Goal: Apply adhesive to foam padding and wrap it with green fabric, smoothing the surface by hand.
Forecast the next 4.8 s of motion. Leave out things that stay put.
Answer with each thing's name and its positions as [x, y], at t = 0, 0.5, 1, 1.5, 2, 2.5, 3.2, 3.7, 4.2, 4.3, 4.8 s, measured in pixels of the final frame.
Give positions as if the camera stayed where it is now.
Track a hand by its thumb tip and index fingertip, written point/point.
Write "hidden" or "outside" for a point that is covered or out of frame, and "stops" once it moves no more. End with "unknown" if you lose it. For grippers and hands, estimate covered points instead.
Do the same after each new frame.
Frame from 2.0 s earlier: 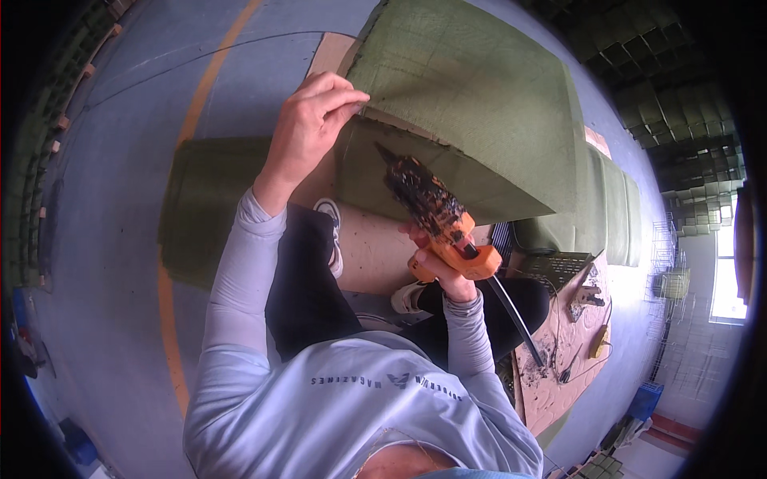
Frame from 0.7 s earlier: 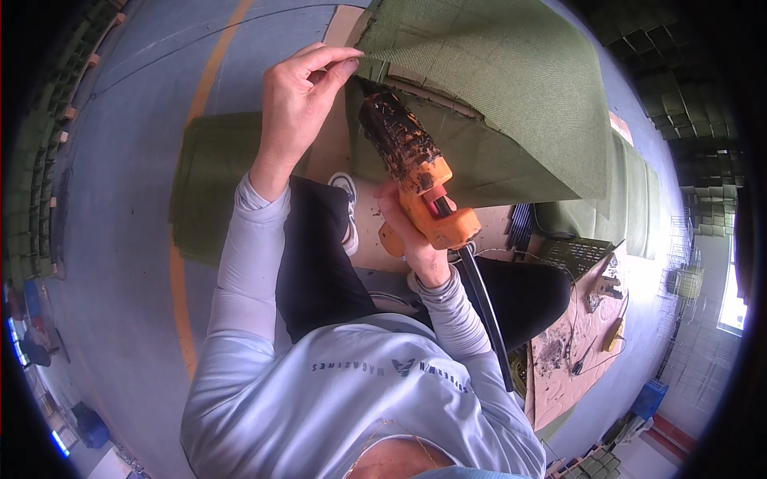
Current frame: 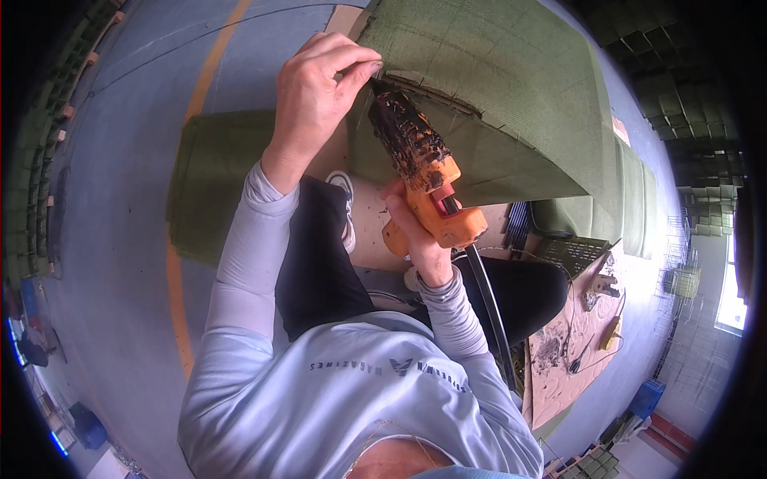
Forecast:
orange hot glue gun: [425, 171] [432, 174] [440, 176] [452, 184] [466, 190] [475, 197] [484, 200] [475, 198] [493, 209] [495, 209] [501, 214]
green mesh fabric sheet: [497, 74] [503, 71] [508, 70] [519, 74] [531, 63] [543, 65] [548, 65] [546, 60] [553, 66] [552, 64] [553, 57]
left hand: [372, 62]/[371, 55] [371, 60]/[367, 54] [386, 57]/[384, 50] [400, 60]/[397, 50] [440, 56]/[435, 46] [459, 47]/[452, 40] [459, 43]/[452, 34] [454, 38]/[448, 31] [469, 46]/[461, 37] [469, 46]/[461, 38] [486, 48]/[474, 39]
right hand: [390, 200]/[394, 190] [396, 207]/[401, 197] [402, 207]/[408, 198] [414, 211]/[420, 204] [427, 217]/[433, 209] [437, 220]/[442, 211] [445, 223]/[450, 213] [436, 221]/[443, 211] [453, 229]/[460, 219] [453, 229]/[461, 220] [462, 234]/[470, 225]

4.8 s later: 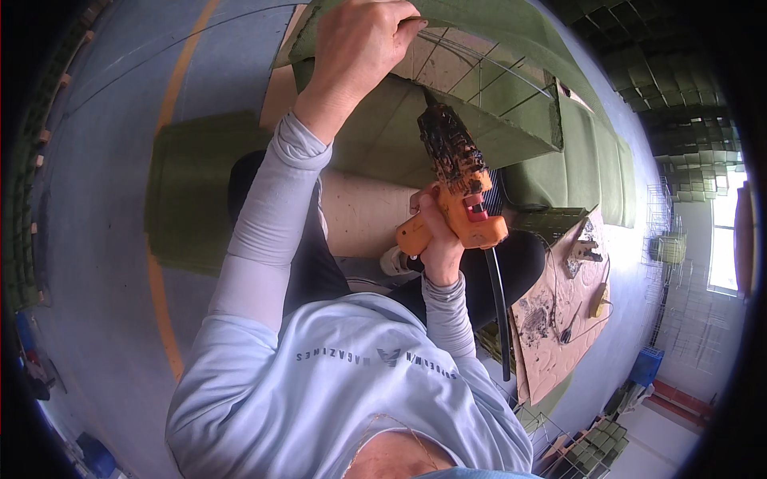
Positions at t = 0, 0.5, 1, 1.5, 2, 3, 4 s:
orange hot glue gun: [460, 177] [465, 181] [458, 180] [474, 185] [482, 191] [498, 200] [493, 200]
green mesh fabric sheet: [489, 19] [491, 21] [489, 21] [489, 23] [490, 26] [499, 35] [498, 40]
left hand: [423, 20]/[412, 14] [422, 21]/[413, 16] [423, 20]/[414, 15] [426, 22]/[417, 15] [433, 24]/[421, 17] [446, 28]/[434, 23] [454, 36]/[443, 30]
right hand: [423, 201]/[430, 192] [427, 202]/[433, 190] [419, 200]/[426, 188] [435, 204]/[443, 190] [445, 206]/[450, 196] [457, 210]/[465, 202] [455, 210]/[462, 200]

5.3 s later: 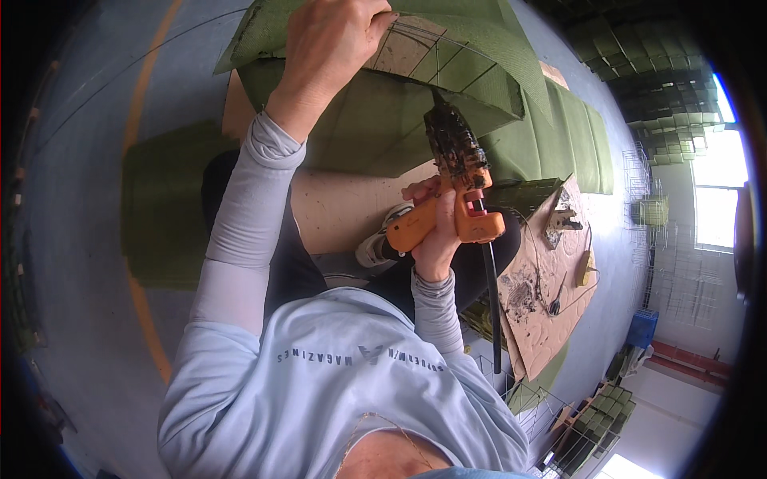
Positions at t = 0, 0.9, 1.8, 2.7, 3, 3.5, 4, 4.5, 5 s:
orange hot glue gun: [463, 176] [468, 177] [491, 184] [507, 191] [512, 194] [523, 196] [527, 196] [526, 197] [518, 193]
left hand: [393, 13]/[380, 10] [394, 13]/[381, 10] [407, 20]/[398, 16] [418, 23]/[407, 20] [421, 25]/[408, 21] [425, 29]/[413, 23] [423, 29]/[415, 24] [426, 32]/[419, 25] [414, 32]/[410, 26]
right hand: [446, 190]/[440, 176] [454, 191]/[443, 178] [480, 195]/[465, 184] [494, 199]/[483, 187] [500, 200]/[486, 191] [513, 200]/[493, 194] [516, 201]/[497, 195] [517, 201]/[503, 192] [506, 198]/[492, 191]

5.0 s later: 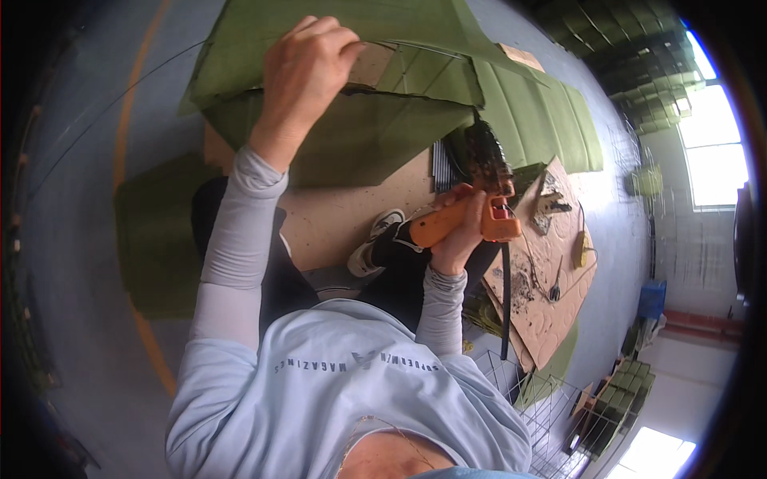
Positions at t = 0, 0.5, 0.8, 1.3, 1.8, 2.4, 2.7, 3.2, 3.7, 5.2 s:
orange hot glue gun: [491, 187] [481, 186] [494, 189] [502, 190] [469, 182] [456, 181] [417, 172] [370, 162] [328, 153] [315, 162]
green mesh fabric sheet: [378, 17] [378, 17] [378, 17] [379, 17] [370, 16] [360, 13] [352, 7] [341, 5] [329, 6] [359, 26]
right hand: [479, 193]/[465, 188] [472, 193]/[455, 188] [482, 195]/[465, 190] [490, 194]/[477, 187] [456, 194]/[444, 186] [445, 194]/[435, 186] [403, 188]/[394, 178] [356, 181]/[349, 176] [312, 176]/[311, 175] [291, 189]/[290, 179]

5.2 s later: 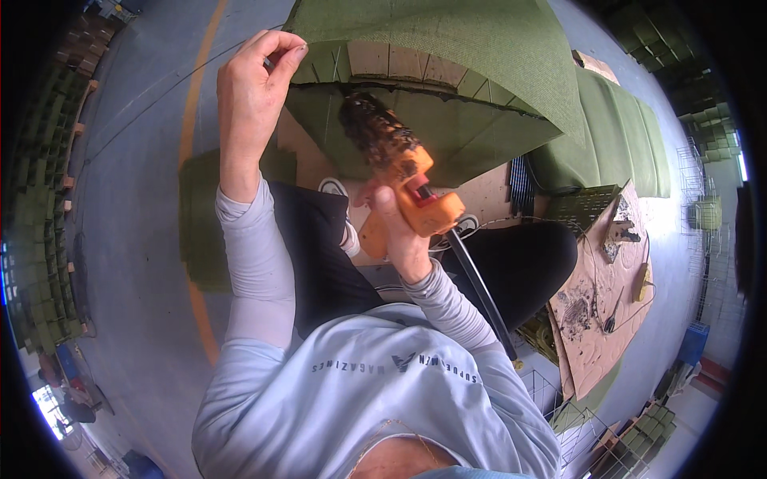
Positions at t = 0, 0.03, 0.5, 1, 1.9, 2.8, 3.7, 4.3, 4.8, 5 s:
orange hot glue gun: [399, 165] [405, 166] [451, 179] [471, 187] [413, 163] [397, 163] [618, 239] [639, 299] [604, 256] [616, 266]
green mesh fabric sheet: [449, 24] [449, 23] [443, 19] [441, 19] [442, 15] [440, 15] [450, 23] [485, 40] [472, 28] [489, 35]
left hand: [302, 47]/[294, 46] [302, 47]/[294, 46] [306, 47]/[297, 48] [308, 48]/[302, 48] [312, 49]/[305, 51] [313, 47]/[305, 46] [294, 50]/[293, 49] [318, 56]/[314, 53] [323, 64]/[321, 61] [327, 74]/[325, 70]
right hand: [372, 191]/[370, 180] [377, 191]/[376, 180] [430, 200]/[422, 187] [448, 203]/[443, 188] [396, 185]/[392, 178] [378, 187]/[376, 181] [609, 258]/[594, 209] [646, 302]/[641, 283] [614, 265]/[604, 255] [610, 260]/[602, 267]

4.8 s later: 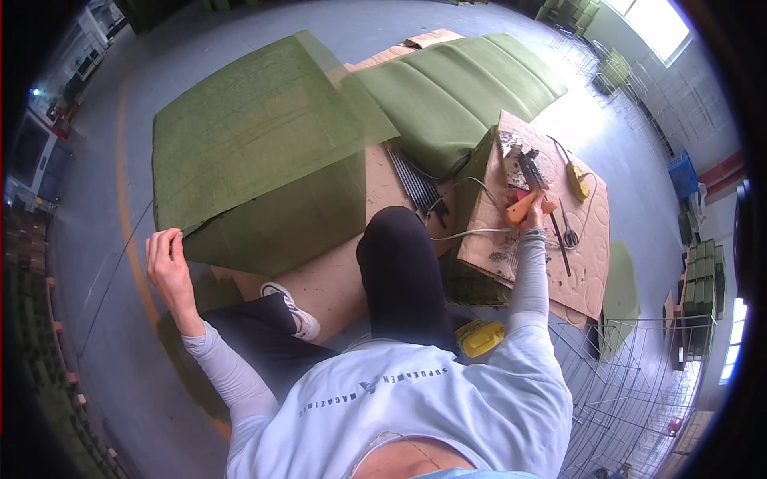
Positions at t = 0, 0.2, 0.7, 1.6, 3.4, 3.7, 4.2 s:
orange hot glue gun: [532, 192] [551, 191] [532, 188] stops
green mesh fabric sheet: [252, 129] [263, 126] [240, 134] [237, 143] [249, 138] stops
left hand: [180, 230]/[178, 229] [187, 234]/[184, 233] [193, 236]/[191, 233] [268, 190]/[289, 194] [276, 195]/[288, 197] [278, 195]/[289, 197] [291, 186]/[308, 190]
right hand: [548, 191]/[535, 189] [542, 190]/[543, 201] [421, 128]/[408, 155] [364, 146]/[361, 154] [397, 103]/[395, 120] [388, 110]/[389, 122] [383, 102]/[388, 115]

